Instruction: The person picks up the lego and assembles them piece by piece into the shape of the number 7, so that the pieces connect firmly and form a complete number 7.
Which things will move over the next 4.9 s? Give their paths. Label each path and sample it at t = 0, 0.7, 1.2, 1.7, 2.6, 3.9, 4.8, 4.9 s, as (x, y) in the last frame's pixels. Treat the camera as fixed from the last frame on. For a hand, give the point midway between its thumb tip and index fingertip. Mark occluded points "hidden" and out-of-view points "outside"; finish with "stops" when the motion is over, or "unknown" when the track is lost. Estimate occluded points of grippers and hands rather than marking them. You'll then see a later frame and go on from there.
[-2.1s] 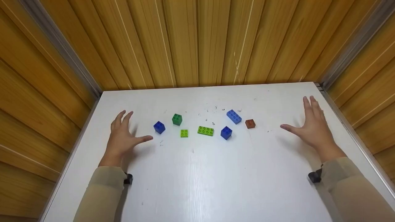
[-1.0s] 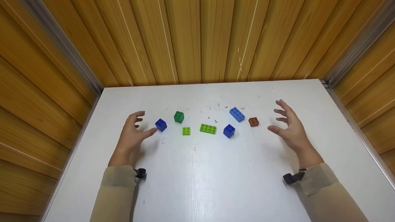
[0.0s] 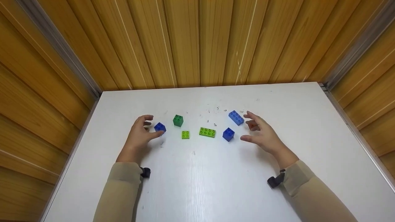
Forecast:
dark blue square brick: (160, 128) (160, 128) (160, 129) (165, 131) (196, 137) (217, 152) stops
dark blue square brick: (228, 134) (228, 134) (229, 134) (228, 137) (218, 153) (217, 162) stops
left hand: (161, 127) (163, 130) (164, 131) (169, 133) (201, 139) (221, 154) stops
right hand: (246, 126) (233, 135) (234, 139) (233, 141) (223, 156) (222, 162) stops

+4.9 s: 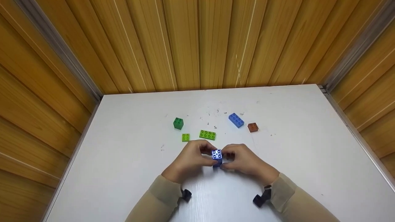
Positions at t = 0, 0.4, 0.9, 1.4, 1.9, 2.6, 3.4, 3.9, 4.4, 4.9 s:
dark green square brick: (178, 123) (178, 123) (178, 123) (178, 123) (178, 123) (178, 123) (177, 123) (173, 124) (172, 135) (179, 143)
left hand: (221, 159) (221, 161) (222, 161) (222, 161) (201, 159) (177, 127) (181, 124) (177, 126) (177, 137) (185, 146)

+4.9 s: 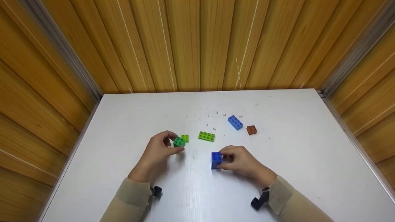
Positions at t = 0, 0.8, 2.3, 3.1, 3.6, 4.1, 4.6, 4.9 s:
dark green square brick: (179, 143) (203, 139) (218, 152) stops
left hand: (184, 146) (207, 143) (220, 154) (220, 155) (220, 157) (220, 158) (220, 158) (213, 153)

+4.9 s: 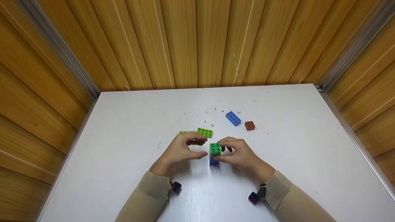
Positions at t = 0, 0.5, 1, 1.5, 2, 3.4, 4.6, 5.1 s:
long lime green plate: (205, 133) (205, 133) (205, 133) (205, 133) (207, 135) (205, 134) (210, 146) (210, 146)
left hand: (211, 149) (202, 136) (206, 133) (205, 134) (207, 137) (206, 139) (212, 151) (212, 151)

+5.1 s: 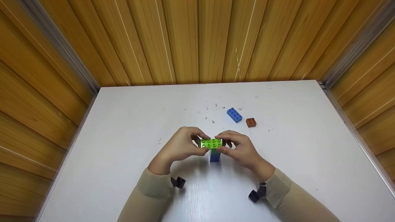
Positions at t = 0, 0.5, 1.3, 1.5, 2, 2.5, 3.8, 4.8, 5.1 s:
left hand: (212, 148) (212, 148) (204, 135) (193, 124) (183, 124) (184, 130) (188, 134) (193, 135) (193, 138)

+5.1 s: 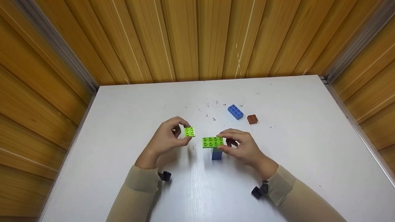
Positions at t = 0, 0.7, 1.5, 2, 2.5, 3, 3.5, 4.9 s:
small square lime green plate: (189, 132) (194, 143) stops
left hand: (194, 136) (199, 147) (203, 147) (205, 146) (207, 146) stops
right hand: (221, 145) (221, 145) (221, 145) (221, 145) (221, 145) (221, 145) (221, 145) (242, 115)

